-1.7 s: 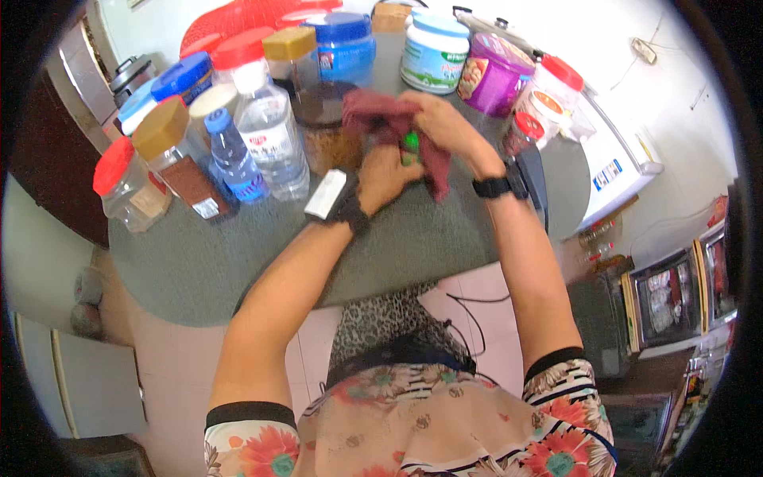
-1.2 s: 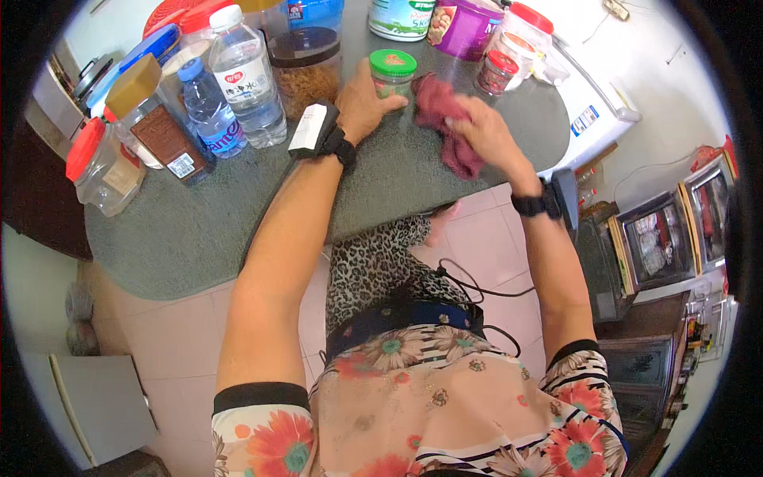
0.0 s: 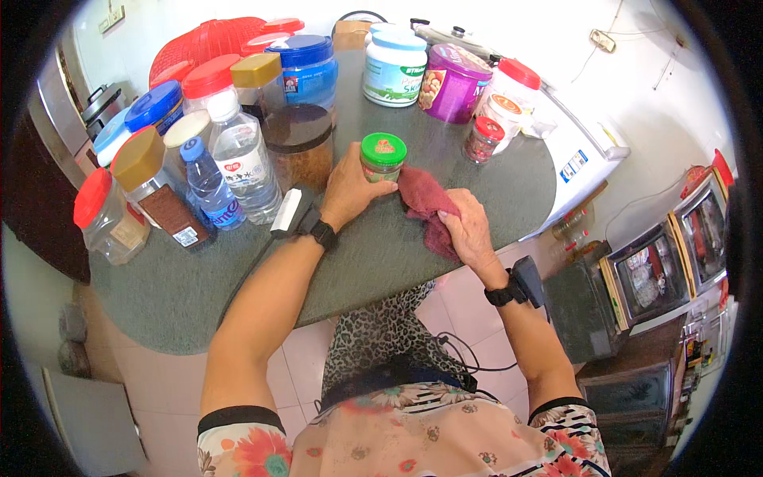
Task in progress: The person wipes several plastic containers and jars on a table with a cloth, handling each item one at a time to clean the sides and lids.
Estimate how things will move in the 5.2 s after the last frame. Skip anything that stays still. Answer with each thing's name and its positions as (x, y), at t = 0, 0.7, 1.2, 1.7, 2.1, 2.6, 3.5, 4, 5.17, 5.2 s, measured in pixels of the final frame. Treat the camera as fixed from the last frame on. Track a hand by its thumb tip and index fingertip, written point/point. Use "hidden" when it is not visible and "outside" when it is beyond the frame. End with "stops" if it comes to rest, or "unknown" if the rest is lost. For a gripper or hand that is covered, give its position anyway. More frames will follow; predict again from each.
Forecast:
dark red cloth: (427, 203) (380, 134) (382, 149) (375, 150) (397, 168) (394, 157) (405, 166) (390, 144) (374, 156) (373, 158)
small glass jar with green lid: (383, 160) (388, 176) (382, 180) (384, 178) (375, 180) (373, 171) (384, 169) (368, 174) (355, 175) (354, 178)
left hand: (394, 186)/(368, 154) (392, 198)/(371, 157) (394, 203)/(364, 158) (389, 209)/(360, 155) (388, 207)/(356, 152) (388, 196)/(357, 146) (385, 195)/(376, 150) (385, 187)/(358, 154) (377, 175)/(358, 155) (378, 175)/(358, 156)
right hand: (441, 214)/(441, 199) (409, 132)/(388, 133) (397, 143)/(377, 144) (393, 145)/(378, 152) (394, 146)/(375, 148) (395, 141)/(376, 135) (399, 135)/(371, 136) (395, 165)/(390, 133) (390, 185)/(377, 154) (391, 183)/(378, 151)

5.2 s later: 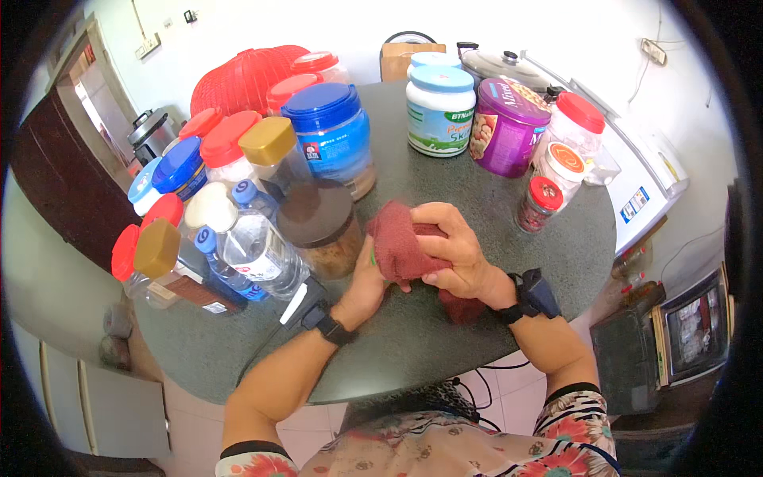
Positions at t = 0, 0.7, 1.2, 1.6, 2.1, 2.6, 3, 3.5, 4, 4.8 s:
dark red cloth: (403, 244) (414, 239) (427, 222) (400, 261) (444, 255) (448, 276) (453, 205) (406, 260) (468, 276) (446, 262)
small glass jar with green lid: (387, 255) (435, 274) (407, 256) (414, 266) (423, 281) (401, 248) (408, 247) (424, 276) (441, 307) (405, 263)
left hand: (411, 257)/(394, 226) (425, 300)/(442, 289) (414, 265)/(399, 230) (417, 268)/(417, 247) (430, 302)/(435, 268) (421, 276)/(379, 231) (420, 270)/(382, 231) (421, 271)/(385, 229) (435, 319)/(452, 317) (406, 247)/(414, 233)
right hand: (422, 274)/(409, 237) (427, 207)/(399, 231) (436, 256)/(417, 219) (434, 247)/(412, 223) (431, 221)/(416, 216) (426, 206)/(402, 217) (470, 176)/(467, 178) (422, 254)/(415, 235) (431, 263)/(405, 247) (463, 223)/(434, 197)

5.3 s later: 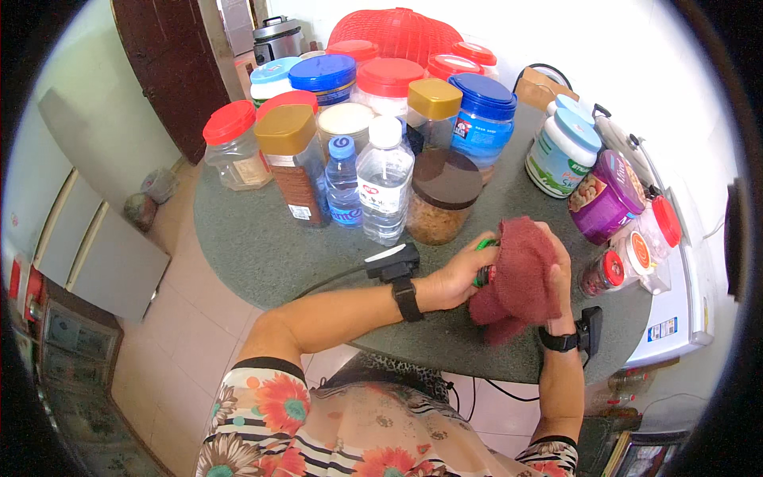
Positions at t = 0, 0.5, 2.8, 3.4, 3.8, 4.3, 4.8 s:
dark red cloth: (519, 277) (539, 279) (513, 279) (509, 276) (489, 279) (520, 295) (530, 270)
small glass jar with green lid: (492, 262) (510, 278) (513, 298) (500, 255) (504, 271) (509, 293) (536, 274)
left hand: (505, 250)/(509, 245) (506, 301)/(525, 286) (482, 313)/(511, 297) (494, 272)/(494, 230) (503, 267)/(498, 230) (488, 312)/(514, 280) (502, 296)/(519, 246)
right hand: (554, 265)/(526, 229) (528, 255)/(511, 236) (514, 254)/(486, 247) (519, 254)/(507, 236) (487, 274)/(501, 247) (515, 256)/(501, 252) (519, 257)/(508, 238)

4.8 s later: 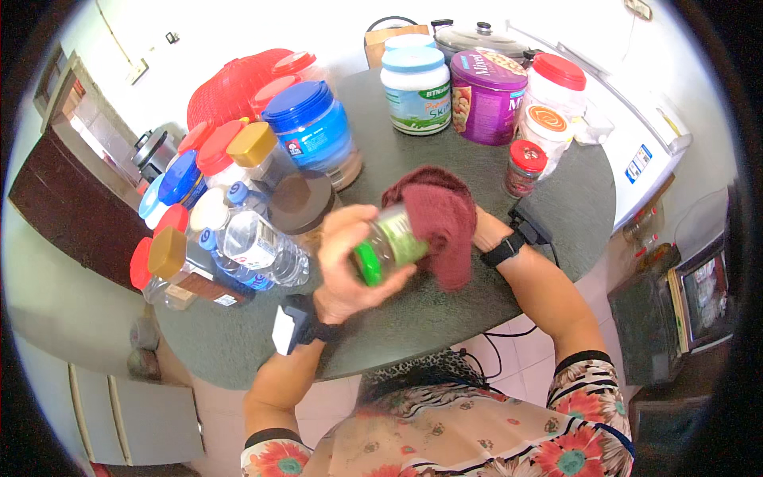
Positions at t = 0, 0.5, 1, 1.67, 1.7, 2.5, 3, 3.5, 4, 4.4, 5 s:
dark red cloth: (441, 218) (412, 251) (417, 258) (419, 261) (419, 262) (397, 236) (426, 253) (452, 162) (393, 193) (399, 173) (443, 170)
small glass jar with green lid: (389, 244) (381, 135) (397, 133) (363, 119) (365, 120) (359, 123) stops
small glass jar with red lid: (523, 168) (523, 168) (523, 168) (523, 168) (523, 168) (532, 165) (421, 151) (406, 193) (417, 197) (424, 200) (427, 188)
left hand: (412, 267)/(371, 225) (386, 152)/(370, 102) (396, 141)/(387, 119) (386, 120)/(387, 112) (391, 122)/(392, 114) (540, 177)/(528, 137) (435, 153)/(409, 122) (421, 195)/(388, 156) (437, 211)/(416, 171) (445, 216)/(423, 185) (443, 204)/(410, 173)
right hand: (422, 215)/(401, 206) (390, 232)/(388, 203) (392, 249)/(390, 218) (392, 245)/(389, 217) (391, 245)/(389, 217) (400, 233)/(389, 219) (407, 237)/(388, 209) (458, 144)/(455, 131) (402, 198)/(399, 171) (385, 161)/(400, 148) (445, 148)/(424, 151)

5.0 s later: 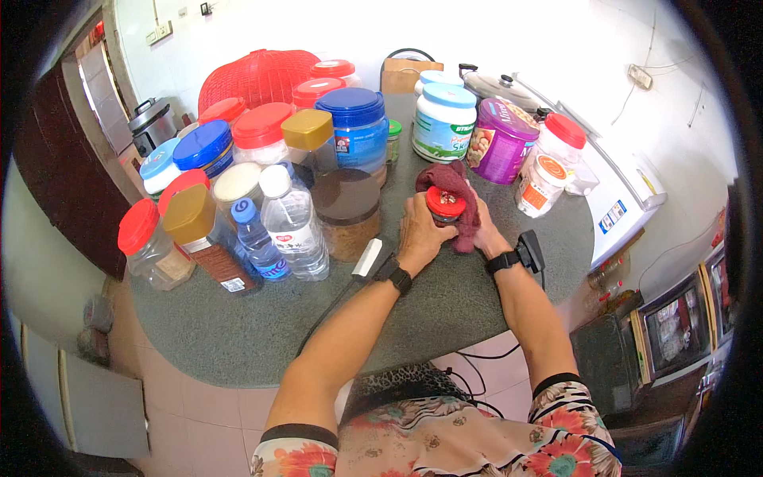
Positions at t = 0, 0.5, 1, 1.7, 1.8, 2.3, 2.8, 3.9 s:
dark red cloth: (458, 197) (429, 200) (424, 192) (454, 244) (453, 243) (464, 195) (444, 202) (479, 198)
small glass jar with red lid: (445, 210) (435, 211) (425, 213) (431, 206) (431, 206) (435, 207) (436, 212) (459, 203)
left hand: (454, 227)/(429, 194) (442, 227)/(427, 198) (439, 229)/(415, 206) (443, 231)/(417, 196) (445, 231)/(417, 193) (443, 216)/(431, 171) (444, 217)/(431, 193) (467, 216)/(452, 176)
right hand: (464, 177)/(442, 177) (444, 205)/(436, 181) (417, 178)/(421, 171) (447, 205)/(442, 190) (448, 206)/(444, 192) (474, 170)/(467, 165) (452, 181)/(434, 170) (479, 172)/(452, 159)

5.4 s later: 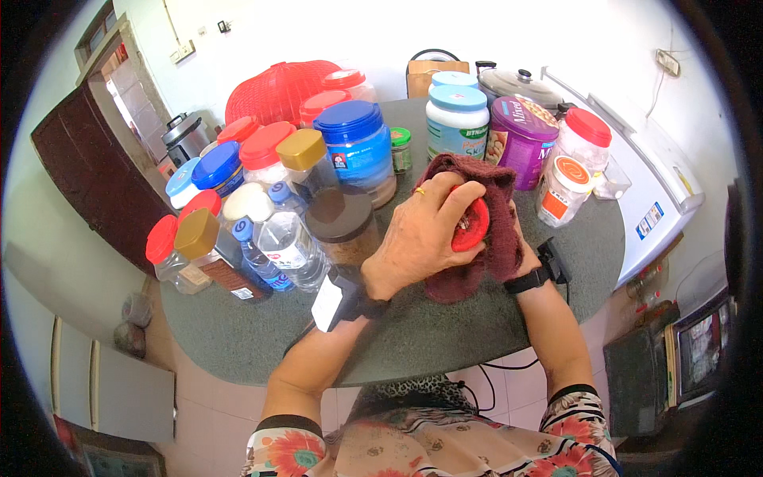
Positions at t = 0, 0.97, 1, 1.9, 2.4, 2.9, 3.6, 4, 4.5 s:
dark red cloth: (489, 221) (448, 203) (447, 203) (524, 176) (484, 202) (505, 207) (441, 211) (475, 211) (492, 220)
small glass jar with red lid: (469, 224) (435, 231) (433, 229) (440, 190) (465, 224) (482, 242) (461, 231) (450, 225) (473, 237)
left hand: (474, 243)/(480, 186) (445, 198)/(441, 176) (442, 194)/(443, 176) (449, 214)/(418, 170) (458, 232)/(466, 190) (478, 260)/(495, 225) (425, 205)/(440, 202) (461, 246)/(441, 197) (466, 258)/(468, 221)
right hand: (495, 194)/(460, 189) (467, 224)/(461, 170) (467, 226)/(461, 170) (547, 171)/(549, 140) (491, 182)/(468, 165) (493, 213)/(488, 186) (442, 242)/(446, 191) (486, 182)/(459, 170) (469, 229)/(462, 212)

